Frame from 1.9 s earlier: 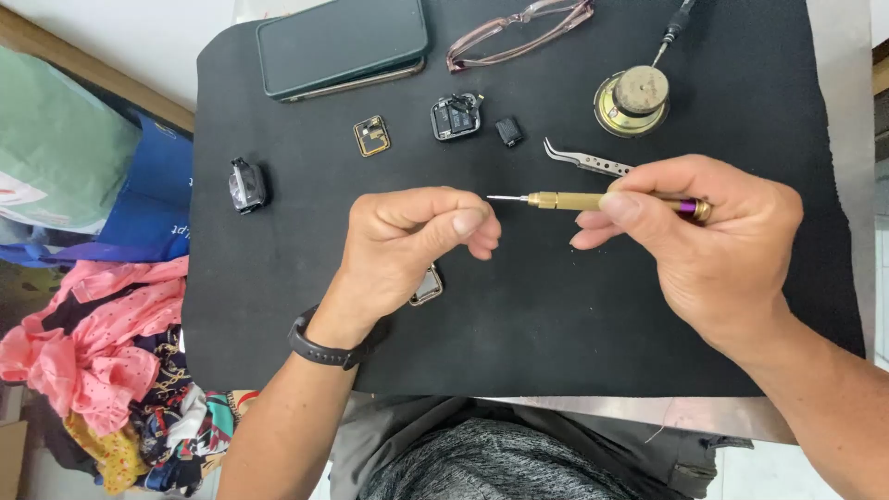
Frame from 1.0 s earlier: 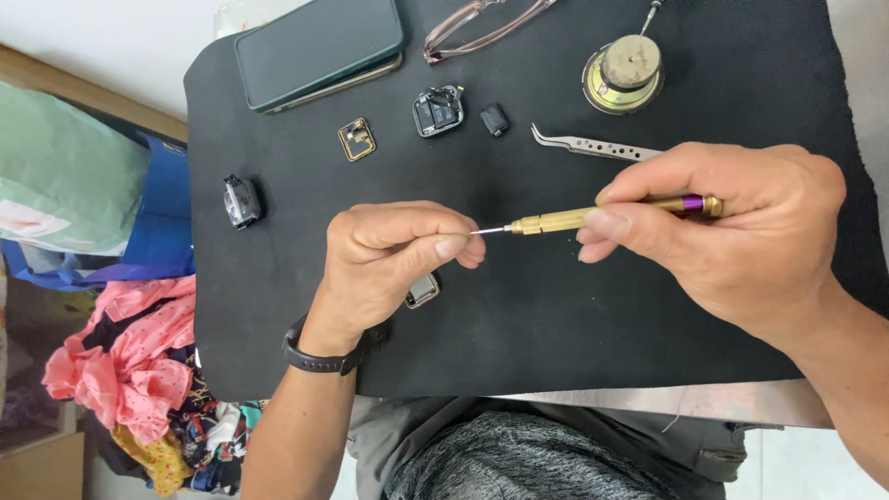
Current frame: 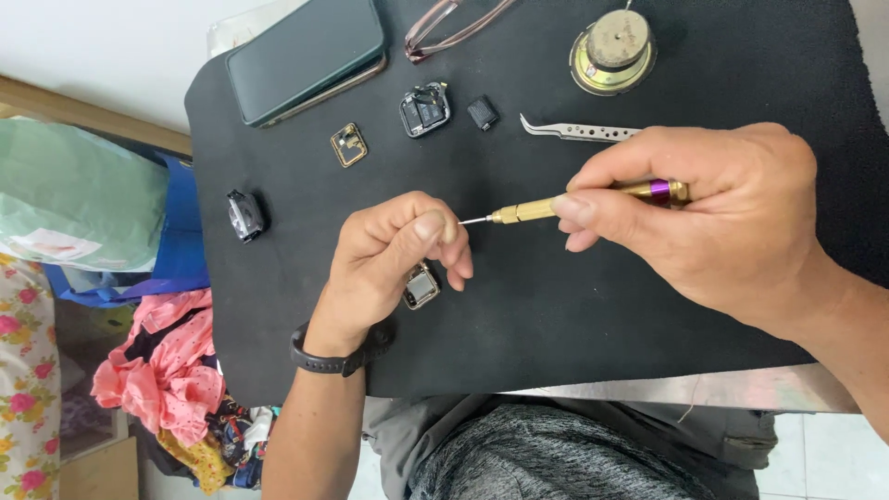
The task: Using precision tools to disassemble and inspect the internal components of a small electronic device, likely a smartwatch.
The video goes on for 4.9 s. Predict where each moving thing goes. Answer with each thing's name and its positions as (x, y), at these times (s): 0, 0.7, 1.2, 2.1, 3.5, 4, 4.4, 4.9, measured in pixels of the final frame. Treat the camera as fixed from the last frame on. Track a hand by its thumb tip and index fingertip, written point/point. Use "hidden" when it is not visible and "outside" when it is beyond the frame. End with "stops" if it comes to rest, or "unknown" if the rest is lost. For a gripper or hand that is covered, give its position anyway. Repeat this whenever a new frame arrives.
left hand: (439, 217)/(450, 258) (439, 231)/(439, 266) (443, 229)/(440, 269) (442, 218)/(446, 259) (419, 206)/(460, 238) (443, 210)/(457, 244) (445, 214)/(452, 253) (442, 210)/(455, 252)
right hand: (559, 187)/(575, 203) (554, 202)/(571, 219) (552, 202)/(569, 219) (539, 227)/(564, 213) (543, 208)/(553, 209) (542, 204)/(552, 205) (542, 203)/(555, 217) (540, 196)/(555, 211)

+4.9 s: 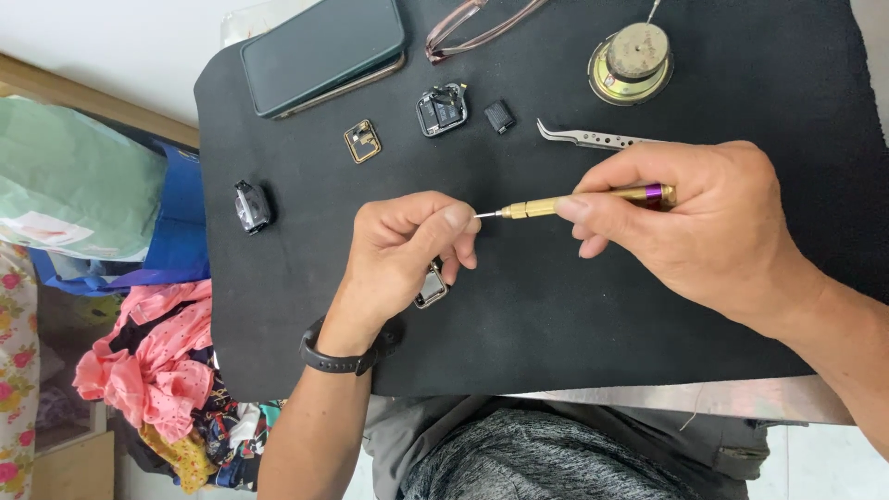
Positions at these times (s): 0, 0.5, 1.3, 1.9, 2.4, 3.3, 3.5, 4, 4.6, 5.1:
gold precision screwdriver with purple band: (575, 203) (580, 192) (603, 182) (647, 160) (620, 146) (612, 165) (607, 170) stops
open gold smartwatch case: (431, 286) (431, 286) (418, 305) (405, 311) (409, 309) (427, 325) (422, 326) (425, 347) stops
left hand: (461, 208)/(471, 251) (366, 200)/(382, 230) (412, 309)/(411, 289) (392, 314)/(404, 307) (385, 302)/(400, 289) (408, 323)/(415, 318) (404, 326)/(409, 318) (412, 324)/(411, 313) (428, 348)/(421, 313) (430, 380)/(415, 313)
right hand: (561, 199)/(574, 214) (570, 179)/(583, 196) (612, 174)/(606, 172) (676, 145)/(673, 144) (628, 133)/(631, 132) (628, 154)/(624, 134) (620, 159)/(621, 138) (612, 165)/(612, 140) (617, 163)/(615, 139) (619, 161)/(617, 139)

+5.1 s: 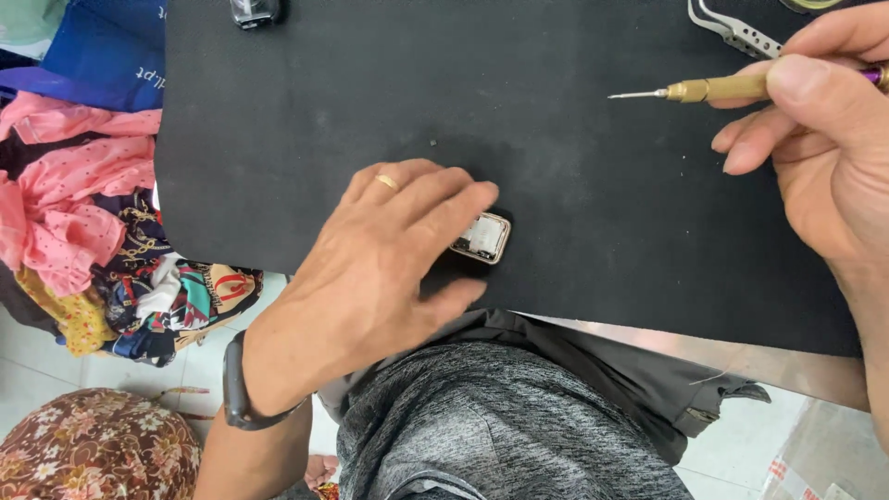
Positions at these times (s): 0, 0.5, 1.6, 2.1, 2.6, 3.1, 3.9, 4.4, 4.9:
gold precision screwdriver with purple band: (750, 86) (755, 81) (762, 71) (758, 71) (759, 70) (759, 68) (756, 68) (755, 70) (750, 74)
open gold smartwatch case: (482, 236) (465, 170) (435, 116) (433, 115) (429, 109) (426, 106) (411, 116) (402, 130) (480, 169)
left hand: (476, 280)/(488, 192) (472, 158)/(473, 115) (409, 122)/(425, 70) (405, 123)/(422, 66) (399, 122)/(410, 62) (388, 115)/(399, 54) (377, 121)/(395, 64) (375, 122)/(392, 67) (458, 163)/(503, 117)
right hand: (785, 74)/(790, 46) (789, 66)/(798, 43) (789, 56)/(795, 42) (788, 59)/(796, 47) (788, 57)/(795, 46) (785, 57)/(793, 48) (785, 61)/(793, 45) (781, 57)/(789, 45) (774, 58)/(779, 53)

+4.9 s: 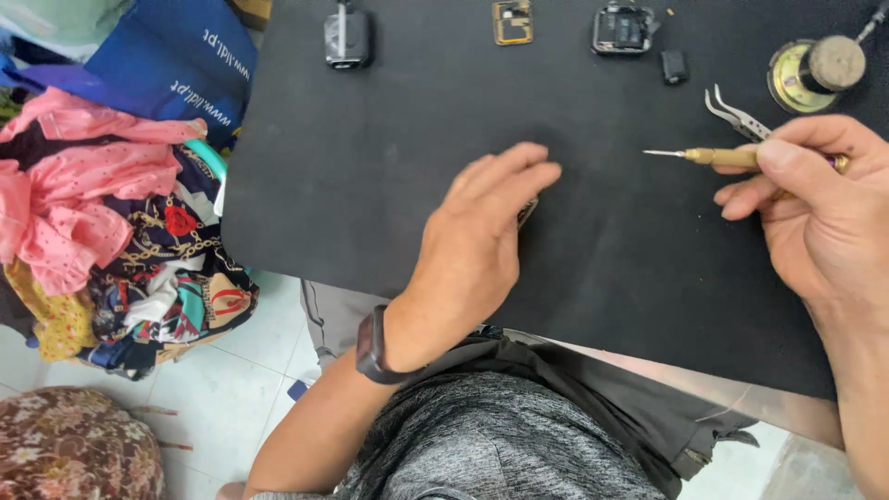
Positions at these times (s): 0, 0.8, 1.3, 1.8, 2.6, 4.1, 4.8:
gold precision screwdriver with purple band: (745, 158) (738, 166) (743, 167) (744, 172) (732, 191) (713, 235) (669, 241)
open gold smartwatch case: (525, 211) (559, 206) (540, 217) (536, 225) (542, 222) (556, 217) (554, 218)
left hand: (504, 204)/(551, 170) (546, 205)/(548, 203) (518, 225)/(536, 203) (516, 236)/(528, 227) (539, 236)/(550, 210) (544, 250)/(586, 172) (539, 250)/(581, 193)
right hand: (764, 149)/(768, 145) (754, 155)/(765, 154) (767, 155)/(778, 136) (771, 160)/(774, 138) (757, 173)/(775, 151) (709, 223)/(744, 198) (647, 221)/(631, 205)

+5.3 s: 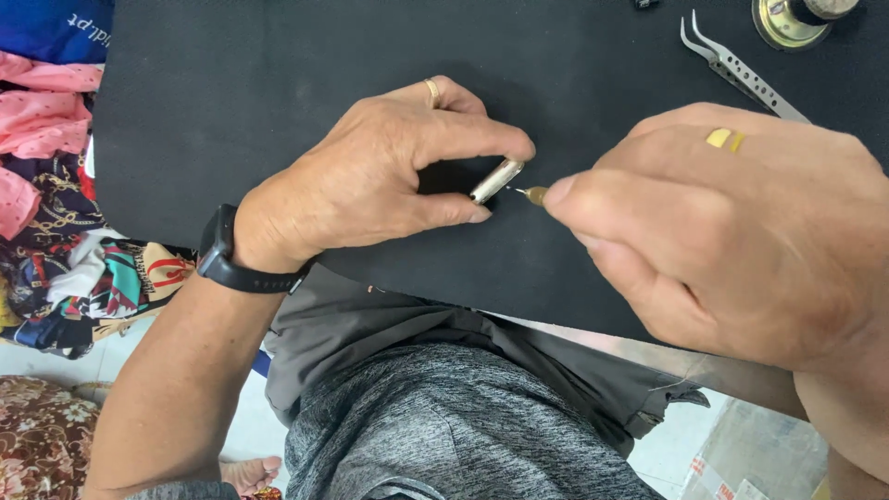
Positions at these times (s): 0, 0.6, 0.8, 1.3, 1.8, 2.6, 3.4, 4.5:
gold precision screwdriver with purple band: (540, 197) (526, 196) hidden hidden hidden hidden hidden (564, 164)
open gold smartwatch case: (497, 181) (498, 176) (500, 176) (501, 173) (499, 175) (497, 174) (496, 169) (492, 148)
left hand: (480, 219)/(531, 155) (487, 219)/(528, 144) (491, 216)/(529, 147) (494, 217)/(533, 149) (494, 219)/(532, 152) (494, 218)/(529, 148) (495, 220)/(518, 126) (499, 199)/(512, 119)
right hand: (600, 216)/(552, 197) (575, 191)/(539, 203) (566, 173)/(541, 189) (561, 166)/(532, 177) (555, 160)/(526, 171) (552, 165)/(524, 170) (594, 150)/(538, 182) (598, 165)/(601, 158)

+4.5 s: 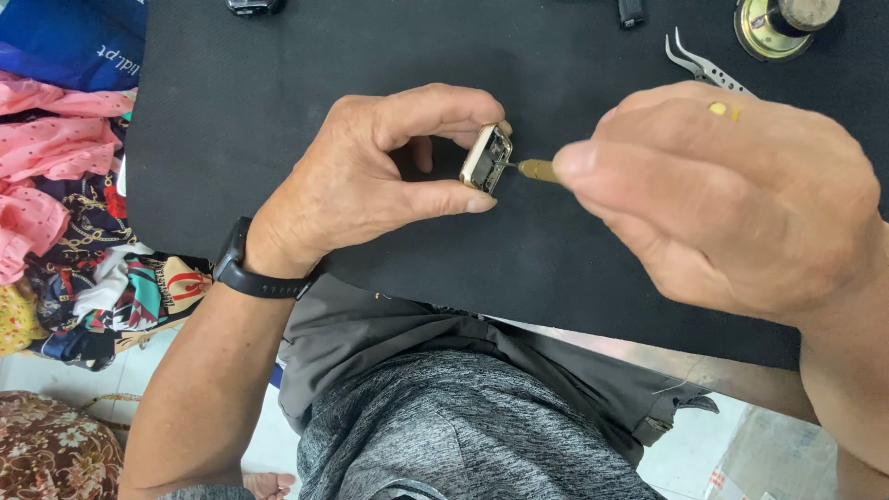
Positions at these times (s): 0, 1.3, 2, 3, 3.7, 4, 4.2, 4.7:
gold precision screwdriver with purple band: (550, 171) (568, 171) (571, 169) (595, 163) (603, 156) (604, 155) (603, 156) (608, 146)
left hand: (495, 205)/(504, 131) (494, 203)/(500, 127) (495, 201)/(497, 123) (494, 201)/(499, 121) (491, 202)/(496, 116) (491, 200)/(496, 118) (490, 199)/(492, 115) (486, 197)/(485, 102)
right hand: (583, 171)/(581, 164) (592, 163)/(587, 144) (592, 168)/(585, 143) (599, 162)/(604, 92) (607, 136)/(619, 72) (606, 135)/(621, 74) (608, 135)/(623, 75) (619, 116)/(633, 47)

